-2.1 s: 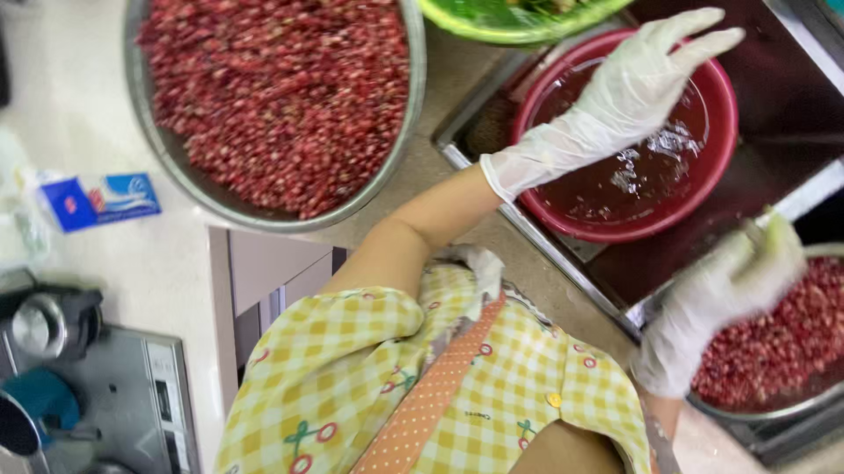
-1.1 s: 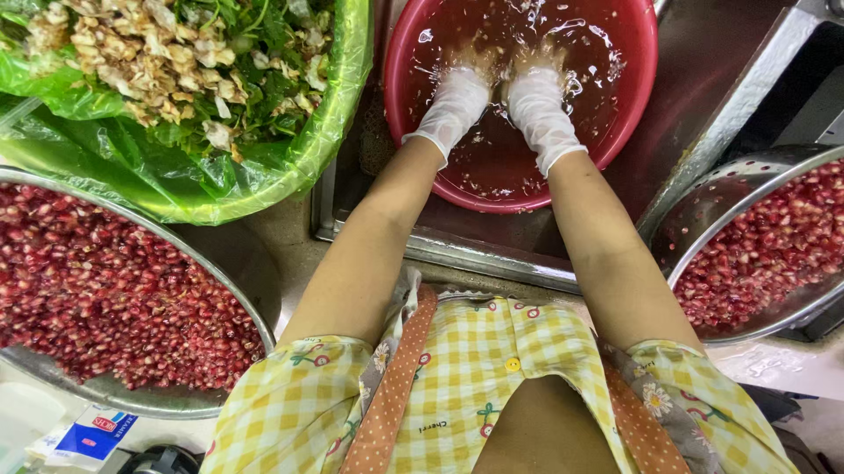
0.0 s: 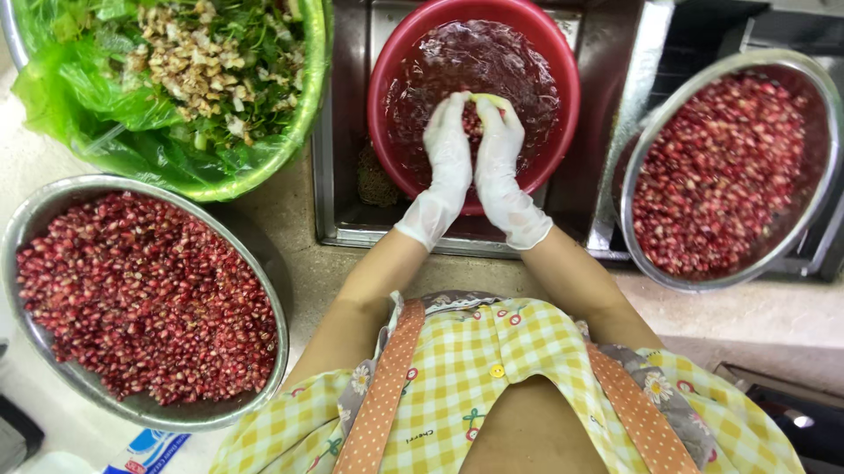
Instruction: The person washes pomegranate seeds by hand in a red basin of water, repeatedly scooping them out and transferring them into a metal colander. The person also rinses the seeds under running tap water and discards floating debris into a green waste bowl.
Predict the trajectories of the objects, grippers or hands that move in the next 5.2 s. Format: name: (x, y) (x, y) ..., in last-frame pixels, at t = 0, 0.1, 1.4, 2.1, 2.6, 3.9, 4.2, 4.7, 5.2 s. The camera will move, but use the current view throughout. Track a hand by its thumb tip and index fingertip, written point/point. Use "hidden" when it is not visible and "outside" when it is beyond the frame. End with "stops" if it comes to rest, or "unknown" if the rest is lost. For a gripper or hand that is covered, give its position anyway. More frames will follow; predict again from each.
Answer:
left hand: (457, 98)/(466, 92) (457, 92)/(468, 85) (496, 58)/(510, 22) (464, 108)/(466, 87) (481, 119)/(489, 114) (454, 76)/(465, 47) (454, 92)/(457, 72) (463, 141)/(459, 146) (468, 105)/(469, 111)
right hand: (484, 105)/(478, 99) (486, 100)/(479, 93) (764, 148)/(794, 104) (755, 164)/(769, 149) (707, 146)/(717, 138) (492, 77)/(495, 70) (483, 77)/(482, 55) (478, 136)/(487, 139) (487, 113)/(482, 116)

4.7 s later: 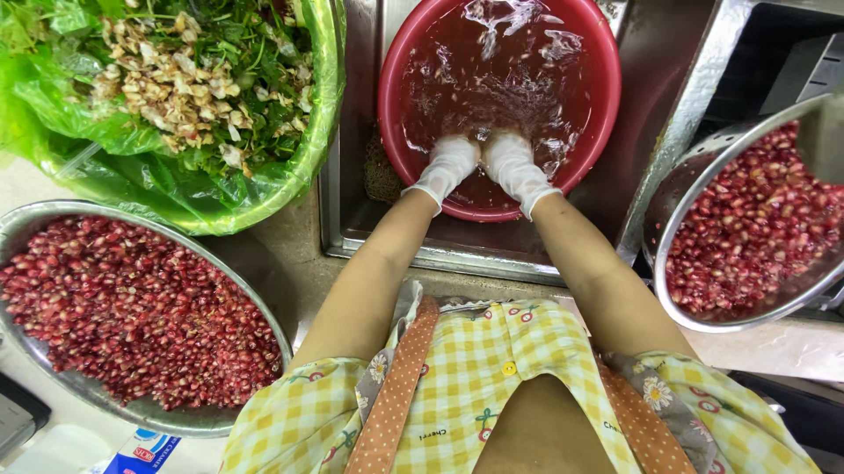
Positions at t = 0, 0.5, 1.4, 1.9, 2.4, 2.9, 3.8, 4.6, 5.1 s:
metal colander of pomegranate seeds: (758, 217) (758, 217) (758, 217) (758, 217) (758, 217) (713, 174) (613, 93) (616, 144) (612, 145)
left hand: (471, 144)/(466, 147) (479, 117)/(479, 120) (759, 128)/(790, 104) (722, 139)/(799, 70) (651, 133)/(759, 89) (613, 209)/(612, 145) (491, 184)/(483, 152) (501, 200)/(496, 163) (496, 195)/(494, 166)
right hand: (487, 143)/(496, 144) (498, 122)/(492, 124) (786, 152)/(780, 132) (818, 196)/(841, 146) (843, 183)/outside outside outside (701, 130)/(608, 105) (786, 78)/(763, 59)

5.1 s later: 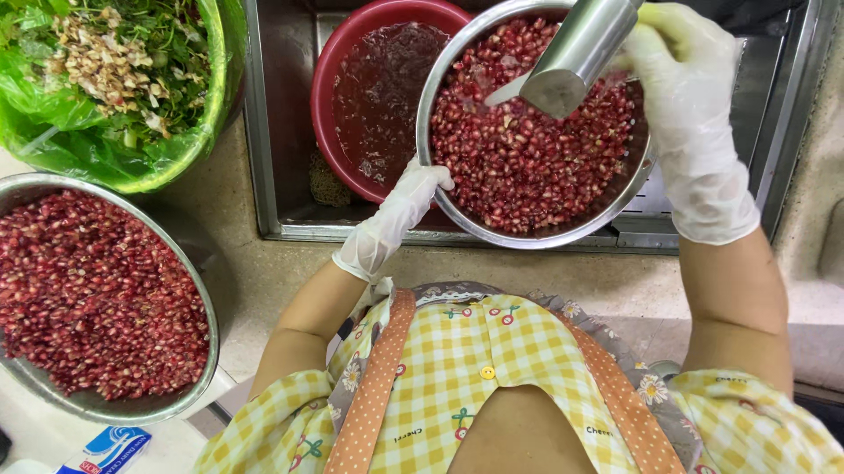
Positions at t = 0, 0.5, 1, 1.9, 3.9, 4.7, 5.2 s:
metal colander of pomegranate seeds: (538, 125) (485, 141) (439, 62) (415, 128) (657, 139) (666, 147) (666, 147)
left hand: (447, 181)/(447, 158) (399, 202)/(393, 149) (343, 137)/(322, 74) (336, 193)/(317, 123) (564, 151)/(543, 98) (388, 129)/(374, 98) (392, 138)/(386, 112)
right hand: (631, 32)/(618, 23) (610, 133)/(573, 122) (547, 68)/(570, 23) (565, 112)/(531, 93) (695, 59)/(693, 42) (713, 116)/(720, 110) (737, 130)/(743, 109)

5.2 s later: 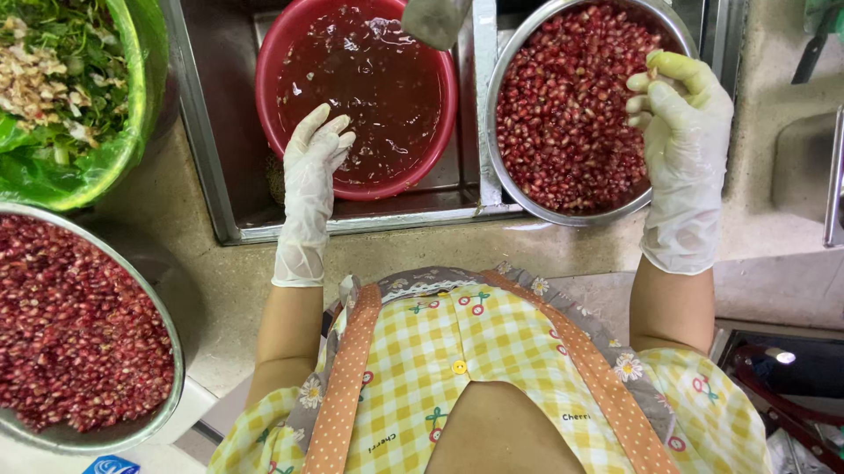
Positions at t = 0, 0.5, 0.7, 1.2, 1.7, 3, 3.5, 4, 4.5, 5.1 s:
large steel bowl of pomegranate seeds: (63, 327) (63, 327) (63, 327) (63, 327) (63, 327) (77, 308) (82, 310) (109, 344) (120, 268) (120, 268)
left hand: (330, 133)/(324, 109) (348, 139)/(345, 116) (345, 142)/(343, 120) (309, 185)/(301, 168) (304, 215)/(294, 194) (52, 367)/(10, 365) (93, 373)/(92, 357) (162, 418)/(130, 428) (178, 215)/(154, 225) (177, 209)/(188, 191)
right hand: (652, 86)/(655, 65) (656, 110)/(657, 101) (654, 106)/(657, 96) (458, 206)/(458, 201) (419, 155)/(413, 146) (175, 109)/(153, 101) (143, 194)/(137, 195) (158, 243)/(161, 208) (235, 117)/(254, 100) (164, 179)/(166, 177)

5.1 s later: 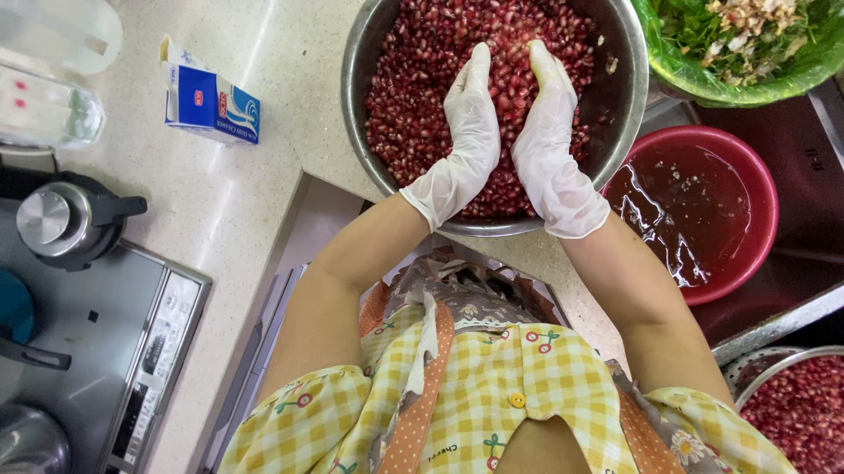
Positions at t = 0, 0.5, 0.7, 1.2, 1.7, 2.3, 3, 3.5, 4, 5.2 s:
large steel bowl of pomegranate seeds: (494, 90) (494, 90) (494, 90) (494, 90) (494, 90) (480, 88) (467, 87) stops
handful of pomegranate seeds: (512, 79) (525, 46) (590, 66) (739, 183) hidden hidden hidden hidden hidden hidden
handful of pomegranate seeds: hidden hidden hidden hidden hidden hidden (494, 87) (505, 68) (658, 81) hidden
left hand: (482, 51)/(491, 45) (482, 14)/(492, 6) (551, 12)/(561, 20) (727, 146)/(730, 141) (718, 166)/(700, 150) (492, 85)/(460, 51) (460, 60)/(467, 70) (479, 44)/(484, 32) (644, 40)/(642, 28) unknown
right hand: (545, 48)/(530, 38) (567, 3)/outside (656, 24)/(623, 5) (799, 176)/(776, 153) (741, 203)/(727, 194) (601, 95)/(597, 90) (521, 64)/(525, 81) (530, 32)/(501, 25) (723, 48)/(673, 22) (779, 145)/(784, 151)

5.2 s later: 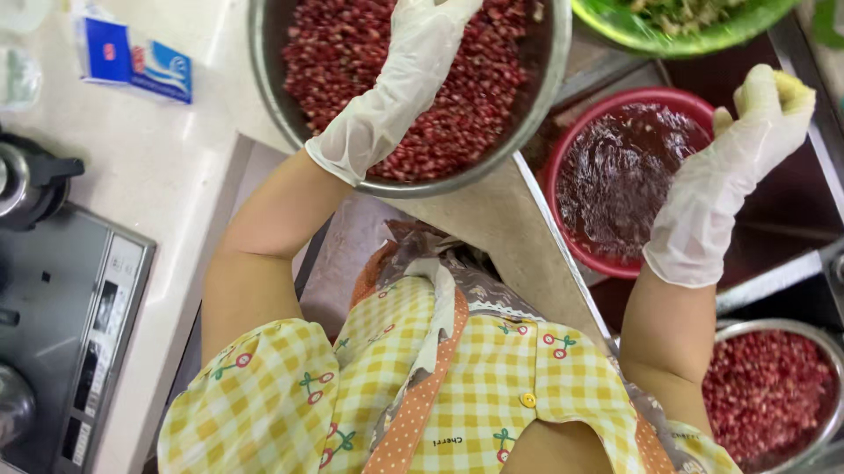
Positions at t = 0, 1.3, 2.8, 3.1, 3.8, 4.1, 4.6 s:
handful of pomegranate seeds: hidden hidden hidden hidden (444, 51) (425, 24) (427, 6)
right hand: (750, 73)/(756, 81) outside (711, 141)/(716, 137) (599, 32)/(603, 4) (476, 13)/(477, 43) outside outside

